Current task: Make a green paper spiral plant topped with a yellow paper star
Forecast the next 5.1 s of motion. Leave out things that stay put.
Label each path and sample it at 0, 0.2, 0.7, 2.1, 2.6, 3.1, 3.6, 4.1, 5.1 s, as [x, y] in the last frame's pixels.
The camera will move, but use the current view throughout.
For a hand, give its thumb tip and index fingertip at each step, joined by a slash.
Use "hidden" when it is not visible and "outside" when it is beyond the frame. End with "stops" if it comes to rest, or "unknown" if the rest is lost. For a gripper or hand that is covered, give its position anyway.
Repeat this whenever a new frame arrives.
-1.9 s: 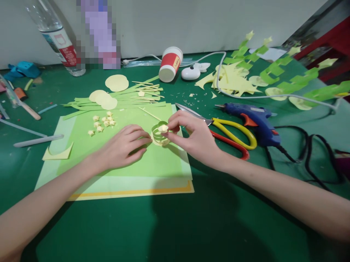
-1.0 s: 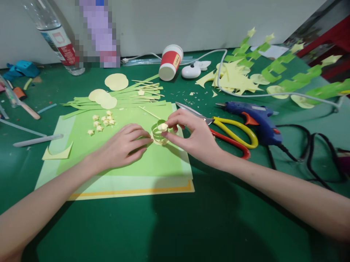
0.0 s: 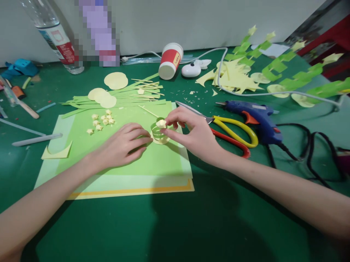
left hand: [145, 148]/[153, 143] [145, 148]/[153, 143] [146, 147]/[151, 137] [161, 137]/[161, 136] [161, 137]/[162, 138] [162, 138]/[164, 135] [162, 137]/[162, 136] [162, 139]/[164, 136] [150, 133]/[150, 123]
right hand: [161, 130]/[164, 129] [162, 129]/[164, 130] [161, 131]/[163, 133] [174, 139]/[166, 124] [170, 140]/[165, 126] [170, 141]/[165, 125] [169, 132]/[168, 128] [166, 129]/[163, 132] [167, 128]/[164, 132]

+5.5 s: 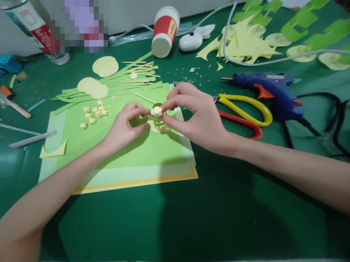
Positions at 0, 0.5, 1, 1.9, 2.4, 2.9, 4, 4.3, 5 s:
left hand: [151, 124]/[154, 121] [159, 131]/[157, 126] stops

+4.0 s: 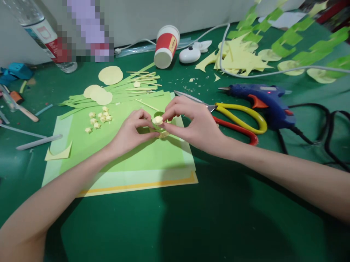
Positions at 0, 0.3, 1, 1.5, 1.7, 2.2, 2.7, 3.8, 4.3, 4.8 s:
left hand: [161, 135]/[158, 133] [161, 134]/[158, 132] [161, 135]/[159, 133] [149, 129]/[145, 126] [154, 154]/[146, 161] [159, 167]/[147, 172] [159, 166]/[148, 171] [160, 166]/[148, 171] [149, 148]/[147, 154] [108, 86]/[112, 80]
right hand: [160, 124]/[162, 127] [160, 123]/[159, 124] [162, 122]/[161, 125] [162, 123]/[163, 126] [162, 124]/[163, 128] [166, 119]/[168, 121] [163, 122]/[165, 124] [163, 124]/[163, 122] [161, 123]/[162, 123] [161, 122]/[160, 125]

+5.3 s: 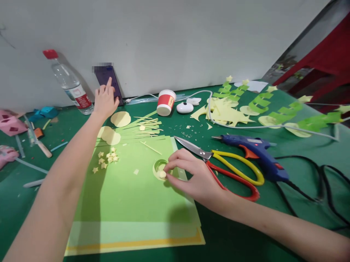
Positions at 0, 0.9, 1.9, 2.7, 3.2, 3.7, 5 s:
left hand: [117, 98]/[116, 91] [162, 144]/[173, 150] [175, 153]/[181, 168] [159, 133]/[171, 145] [155, 133]/[164, 142] [157, 135]/[165, 144] [155, 166]/[170, 162]
right hand: [166, 171]/[164, 174] [167, 171]/[165, 174] [168, 170]/[166, 172] [176, 161]/[174, 158] [166, 169]/[165, 162] [167, 170]/[166, 171] [171, 175]/[168, 174]

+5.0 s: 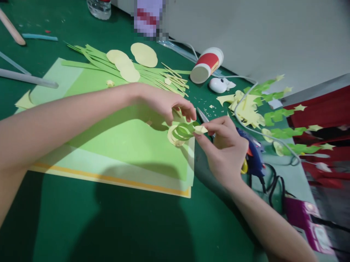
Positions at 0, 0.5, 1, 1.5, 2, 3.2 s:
green paper spiral plant with yellow star and round base: [185, 132] [186, 133] [187, 133] [186, 133] [185, 132] outside
left hand: [171, 121]/[195, 121] [173, 129]/[189, 128] [175, 125]/[189, 124] [170, 129]/[177, 133] [173, 127]/[186, 130] unknown
right hand: [194, 133]/[196, 130] [195, 133]/[197, 129] [196, 133]/[197, 129] [195, 132]/[196, 130] [195, 130]/[197, 131] outside

